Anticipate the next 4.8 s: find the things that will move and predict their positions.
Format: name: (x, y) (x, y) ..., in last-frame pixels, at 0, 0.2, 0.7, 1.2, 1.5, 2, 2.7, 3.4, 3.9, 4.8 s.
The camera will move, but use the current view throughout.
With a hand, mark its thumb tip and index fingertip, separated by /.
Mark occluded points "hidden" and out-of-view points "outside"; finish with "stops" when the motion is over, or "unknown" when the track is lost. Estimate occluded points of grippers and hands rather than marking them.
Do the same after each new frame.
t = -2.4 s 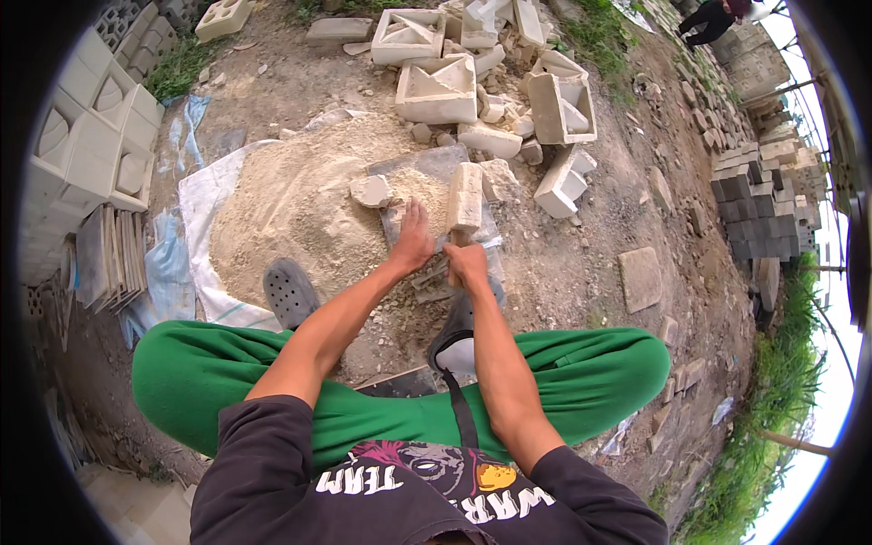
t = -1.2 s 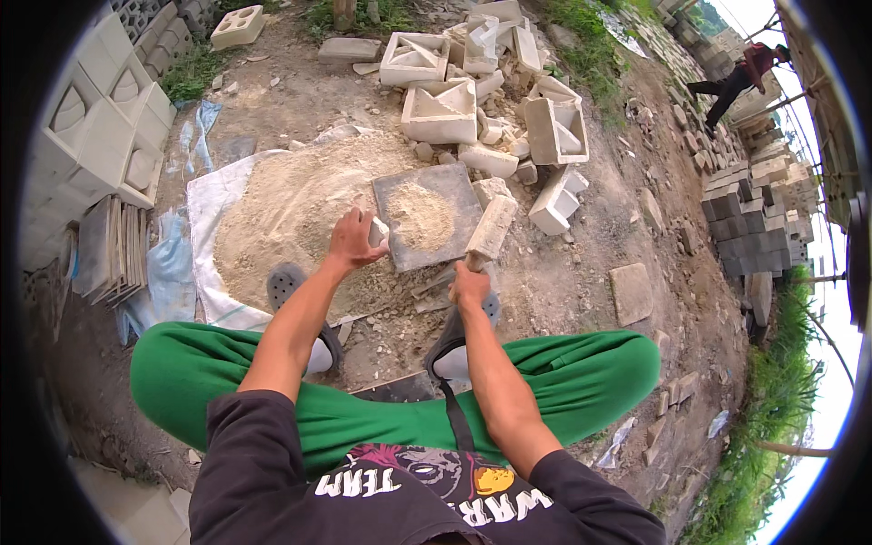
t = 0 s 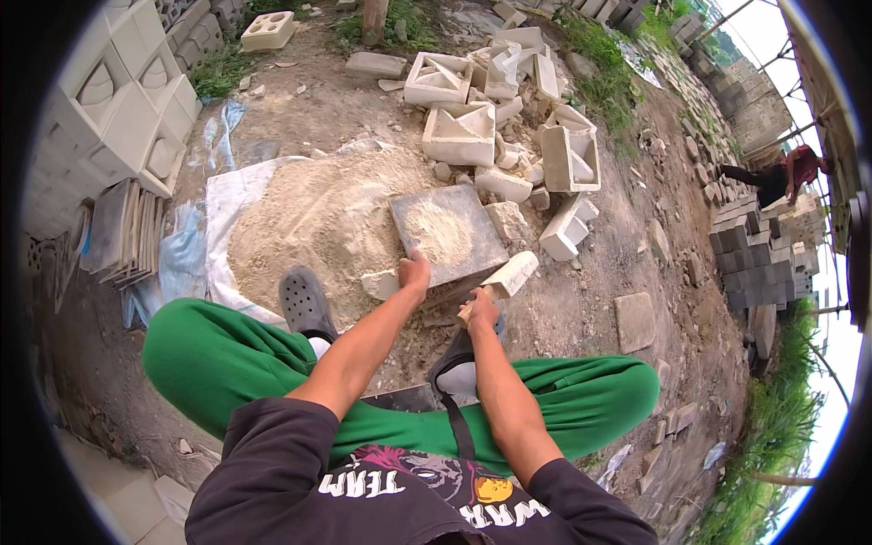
wooden block mallet: (508, 278) (509, 279) (507, 278) (455, 233) (436, 219) (385, 231) (406, 240) (511, 251) (479, 259) (472, 259)
square gray tile: (448, 234) (450, 235) (420, 230) (370, 209) (364, 202) (349, 205) (359, 192) (439, 218) (441, 227) (441, 227)
pale concrete chunk: (380, 283) (380, 283) (380, 283) (380, 283) (380, 283) (380, 283) (380, 283) (380, 283) (380, 283) (397, 261)
left hand: (413, 249)/(406, 264) (414, 246)/(411, 263) (376, 246)/(381, 257) (340, 234)/(344, 238) (331, 230)/(336, 225) (325, 230)/(330, 220) (325, 222)/(330, 219) (406, 234)/(400, 236) (383, 262)/(376, 258) (405, 278)/(386, 246)
right hand: (474, 290)/(473, 296) (475, 291)/(475, 297) (468, 288)/(467, 295) (429, 271)/(439, 275) (397, 264)/(402, 266) (381, 281)/(389, 272) (379, 282)/(389, 270) (470, 276)/(470, 280) (449, 289)/(451, 295) (446, 289)/(447, 299)

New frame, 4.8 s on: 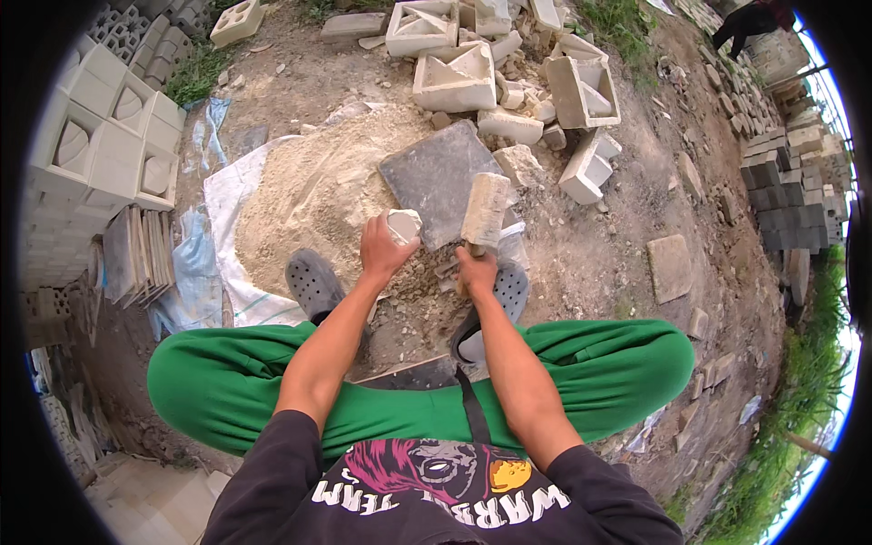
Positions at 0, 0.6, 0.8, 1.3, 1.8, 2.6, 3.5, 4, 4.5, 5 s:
wooden block mallet: (485, 213) (481, 204) (480, 204) (472, 155) (465, 147) (445, 176) (451, 144) (442, 157) (450, 164) (447, 170)
pale concrete chunk: (402, 226) (425, 187) (424, 190) (421, 195) stops
left hand: (414, 242)/(389, 212) (422, 206)/(422, 181) (416, 208)/(423, 187) (412, 207)/(419, 202) (409, 207)/(410, 209) (419, 199)/(410, 207) (416, 205)/(413, 203) (409, 204)/(411, 200) (414, 202)/(412, 195) (420, 201)/(411, 189)
right hand: (460, 248)/(463, 258) (463, 249)/(475, 258) (460, 248)/(467, 258) (447, 203)/(456, 208) (448, 198)/(454, 205) (446, 218)/(454, 223) (443, 197)/(452, 207) (437, 207)/(448, 214) (446, 214)/(453, 220) (445, 216)/(453, 223)

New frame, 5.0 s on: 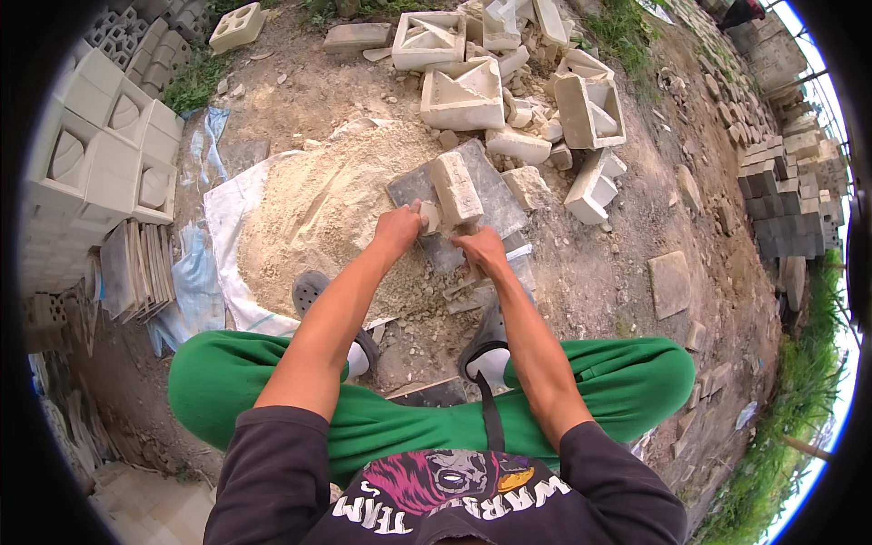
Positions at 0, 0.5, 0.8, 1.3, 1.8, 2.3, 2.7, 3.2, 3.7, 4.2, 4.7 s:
wooden block mallet: (456, 191) (457, 192) (475, 169) (471, 169) (459, 193) (455, 198) (458, 203) (457, 199) (464, 172) (444, 189) (453, 198)
left hand: (429, 222)/(419, 208) (427, 219)/(415, 211) (429, 218)/(419, 219) (427, 222)/(418, 224) (426, 224)/(424, 227) (426, 220)/(420, 227) (430, 220)/(422, 223) (422, 224)/(422, 225) (414, 231)/(418, 220) (410, 237)/(410, 209) (417, 225)/(416, 215)
right hand: (454, 238)/(461, 244) (446, 239)/(453, 248) (450, 220)/(458, 228) (457, 223)/(462, 231) (461, 247)/(473, 253) (458, 247)/(470, 250) (452, 248)/(463, 251) (448, 242)/(454, 247) (457, 227)/(465, 233) (449, 243)/(462, 251) (452, 249)/(464, 254)

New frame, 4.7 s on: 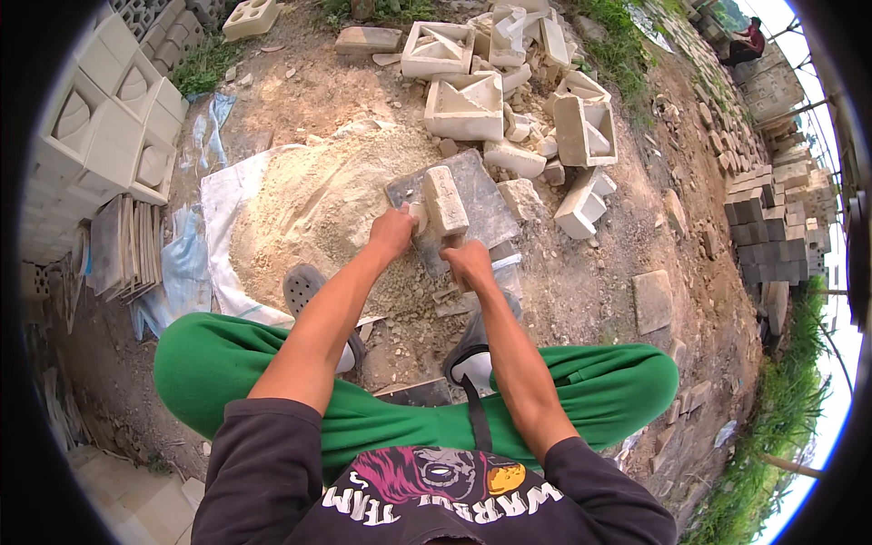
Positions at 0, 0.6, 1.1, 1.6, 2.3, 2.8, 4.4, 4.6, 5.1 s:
wooden block mallet: (446, 204) (445, 193) (447, 191) (457, 205) (492, 231) (455, 209) (449, 215) (456, 204) (452, 195)
left hand: (409, 228)/(408, 218) (410, 223)/(407, 209) (410, 225)/(408, 215) (414, 222)/(410, 216) (436, 222)/(437, 210) (416, 235)/(411, 212) (412, 242)/(412, 227) (414, 238)/(416, 222) (408, 237)/(418, 224)
right hand: (442, 253)/(453, 259) (438, 245)/(448, 252) (440, 240)/(447, 251) (447, 255)/(456, 263) (476, 279)/(483, 288) (446, 252)/(455, 260) (439, 261)/(450, 271) (445, 250)/(453, 260) (446, 241)/(452, 246)

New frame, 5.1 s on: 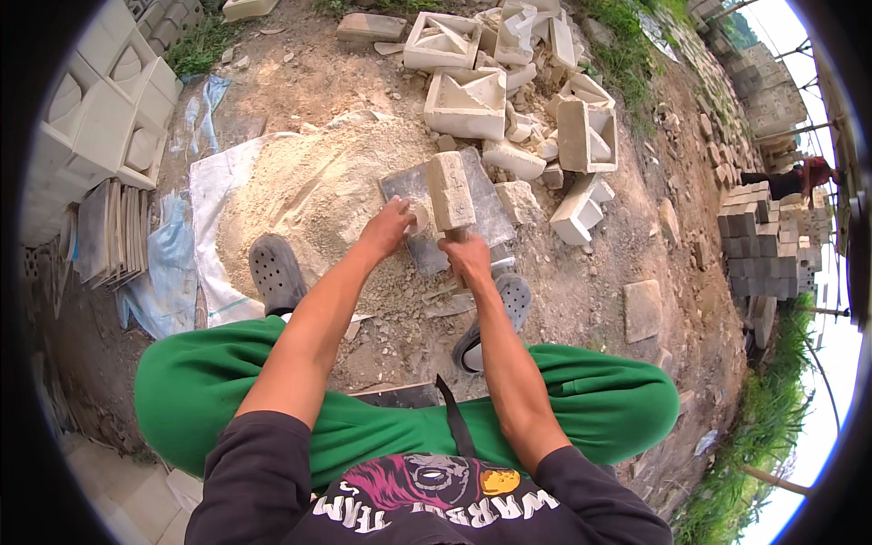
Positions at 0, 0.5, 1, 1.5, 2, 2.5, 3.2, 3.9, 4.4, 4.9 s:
wooden block mallet: (451, 193) (447, 199) (444, 203) (437, 200) (435, 197) (442, 187) (430, 189) (452, 179) (444, 179) (450, 187)

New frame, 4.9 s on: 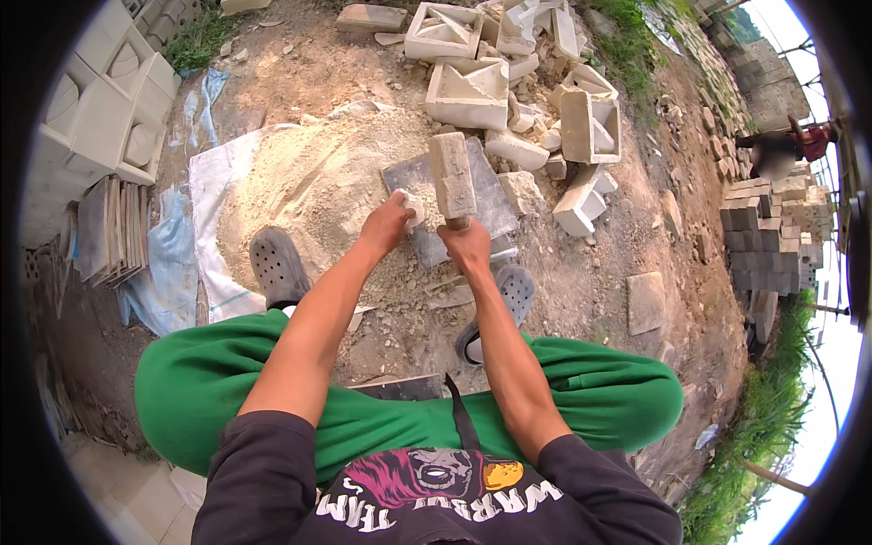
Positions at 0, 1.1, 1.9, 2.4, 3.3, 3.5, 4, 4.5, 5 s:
wooden block mallet: (452, 178) (456, 167) (441, 198) (447, 196) (461, 206) (452, 195) (458, 183) (462, 163) (462, 165)
left hand: (404, 223)/(411, 219) (404, 219)/(411, 217) (408, 221)/(413, 219) (408, 220)/(412, 220) (405, 234)/(395, 203) (412, 229)/(401, 199) stops
right hand: (439, 230)/(448, 232) (440, 223)/(445, 231) (439, 242)/(448, 247) (439, 242)/(449, 246) (449, 257)/(458, 262) (442, 247)/(453, 250) (437, 234)/(444, 240) (441, 218)/(448, 224) (439, 220)/(446, 225)

